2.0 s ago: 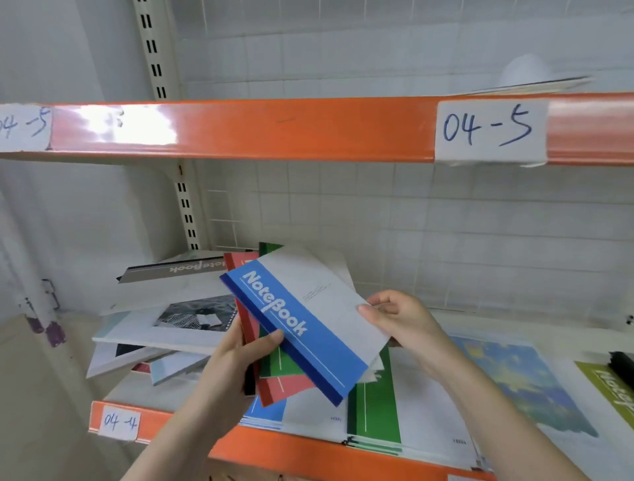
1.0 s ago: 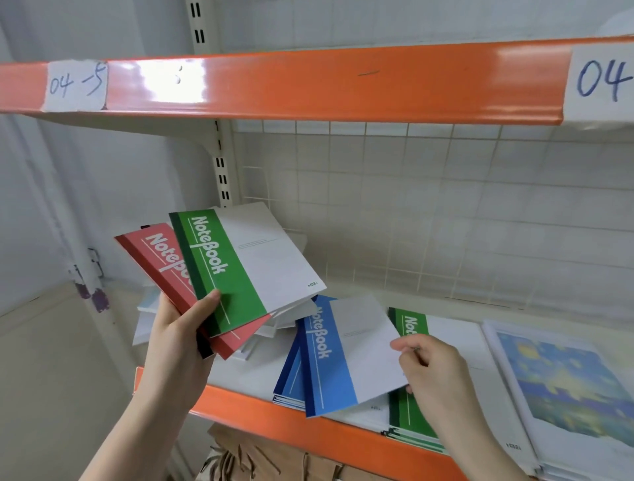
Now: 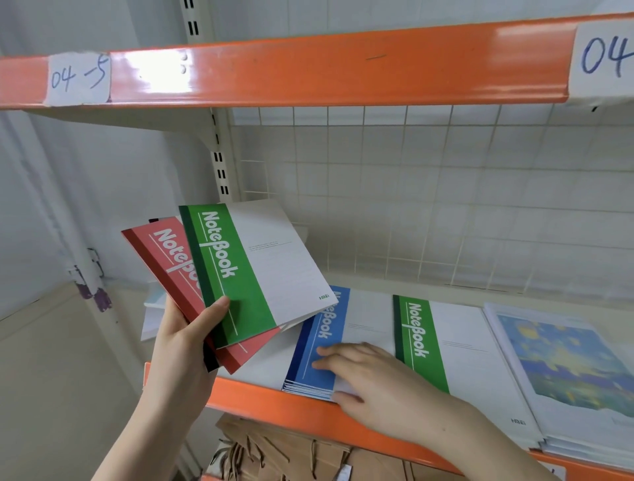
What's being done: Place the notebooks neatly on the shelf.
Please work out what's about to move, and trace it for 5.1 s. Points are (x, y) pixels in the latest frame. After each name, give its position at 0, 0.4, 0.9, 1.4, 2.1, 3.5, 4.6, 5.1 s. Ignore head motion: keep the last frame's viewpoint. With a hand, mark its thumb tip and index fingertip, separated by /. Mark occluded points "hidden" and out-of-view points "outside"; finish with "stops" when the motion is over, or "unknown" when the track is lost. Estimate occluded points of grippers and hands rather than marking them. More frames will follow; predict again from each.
blue and white notebook: (347, 339) (348, 339) (346, 353) stops
green and white notebook: (256, 268) (267, 269) (386, 302) (453, 348) (437, 349) (451, 351) stops
red and white notebook: (188, 283) (203, 282) (348, 309) (326, 271) (343, 282) outside outside outside
gray and white notebook: (211, 357) (222, 358) (324, 381) (307, 347) (317, 362) outside outside outside
left hand: (227, 297)/(216, 266) (239, 297)/(230, 266) (329, 303)/(332, 282) (295, 274)/(281, 249) (306, 284)/(292, 260) outside outside outside
right hand: (330, 383)/(305, 353) (332, 378)/(308, 354) (427, 308)/(430, 307) (503, 332)/(497, 316) (416, 362)/(413, 330) outside outside outside

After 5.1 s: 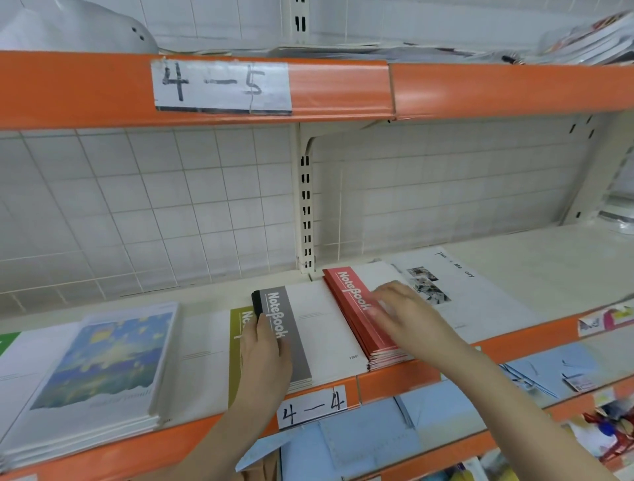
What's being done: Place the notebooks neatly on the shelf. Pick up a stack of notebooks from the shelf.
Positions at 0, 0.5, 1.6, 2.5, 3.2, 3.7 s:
gray and white notebook: (309, 332) (305, 333) hidden hidden hidden (173, 349)
left hand: (275, 340)/(273, 317) (319, 362)/(308, 361) outside outside outside outside
right hand: (370, 305)/(364, 292) (362, 360)/(349, 339) outside outside outside (58, 318)/(77, 296)

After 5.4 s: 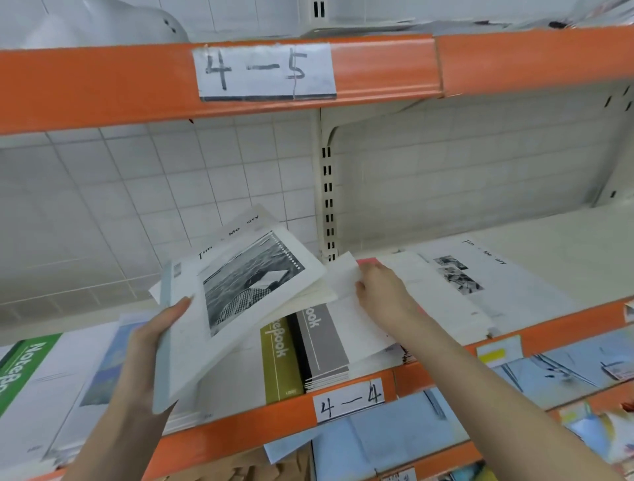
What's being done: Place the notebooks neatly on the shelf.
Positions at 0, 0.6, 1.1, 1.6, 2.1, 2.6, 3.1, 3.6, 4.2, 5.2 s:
gray and white notebook: (347, 317) (358, 317) (368, 317) stops
Time Memory photo-cover notebook: hidden (248, 308) (277, 309) (378, 287) (504, 248) (490, 275) (483, 278) (471, 269) stops
olive and white notebook: hidden (150, 285) (161, 271) (280, 252) (402, 237) (407, 259) (413, 268) (373, 291) (254, 335) (251, 350)

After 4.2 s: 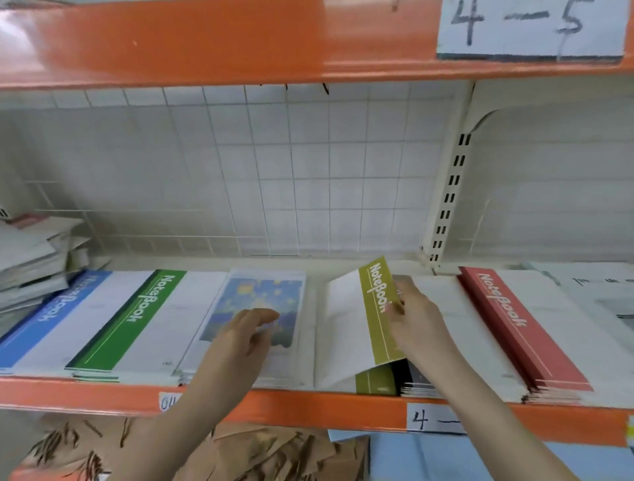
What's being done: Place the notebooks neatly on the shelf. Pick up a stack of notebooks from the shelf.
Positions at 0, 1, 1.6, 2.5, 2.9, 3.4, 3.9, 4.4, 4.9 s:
olive and white notebook: (359, 322) (345, 334) (349, 337) (348, 343) (346, 346) (350, 337) (353, 324) stops
left hand: (264, 328)/(277, 312) (297, 311)/(313, 300) (313, 292)/(319, 277) (370, 309)/(365, 285) (368, 309)/(363, 286) (306, 257)/(314, 253) (225, 291)/(223, 269) (180, 271)/(199, 261) outside
right hand: (391, 298)/(376, 292) (365, 299)/(361, 286) (374, 282)/(371, 271) (376, 277)/(375, 268) (374, 280)/(375, 279) (362, 273)/(358, 269) (298, 289)/(286, 282) (289, 281)/(287, 282) (119, 261)/(120, 259)

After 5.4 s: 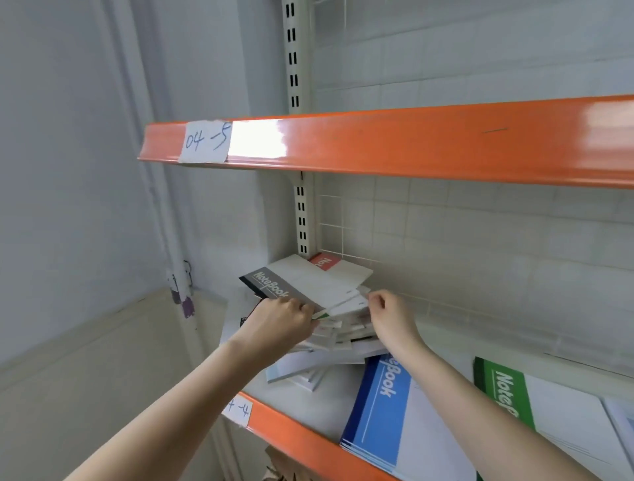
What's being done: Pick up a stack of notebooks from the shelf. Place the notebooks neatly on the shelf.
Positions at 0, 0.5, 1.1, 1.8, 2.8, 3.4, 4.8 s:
gray and white notebook: (297, 285) (351, 308) (339, 311) (369, 334) outside outside hidden
red and white notebook: (339, 270) (376, 285) (374, 283) (393, 303) outside outside hidden
green and white notebook: (322, 314) (332, 331) (344, 351) (378, 393) outside outside hidden
blue and white notebook: (286, 308) (286, 308) (301, 273) (327, 292) outside outside outside
left hand: (311, 326)/(302, 318) (364, 347)/(358, 347) (290, 306)/(282, 304) (323, 309)/(322, 311) outside outside outside
right hand: (375, 293)/(366, 299) (384, 318)/(385, 314) (376, 306)/(372, 309) (404, 333)/(403, 334) outside unknown

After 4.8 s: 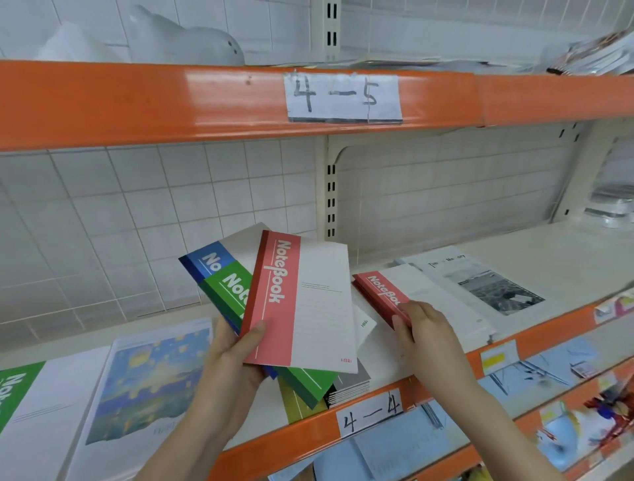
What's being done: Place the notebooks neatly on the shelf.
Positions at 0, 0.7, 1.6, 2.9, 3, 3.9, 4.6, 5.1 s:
red and white notebook: (300, 300) (423, 285) (431, 308) (360, 311) (360, 311) hidden hidden hidden
green and white notebook: (272, 332) (305, 301) (305, 307) (240, 322) (195, 336) outside outside outside
blue and white notebook: (228, 263) (255, 256) (249, 267) (35, 361) outside outside outside outside
left hand: (267, 322)/(259, 290) (272, 296)/(271, 274) (263, 306)/(255, 282) outside outside outside outside outside
right hand: (396, 317)/(397, 309) (454, 271)/(448, 265) (446, 291)/(448, 304) (263, 292)/(260, 299) (224, 304)/(222, 307) (14, 401)/(41, 398) outside outside

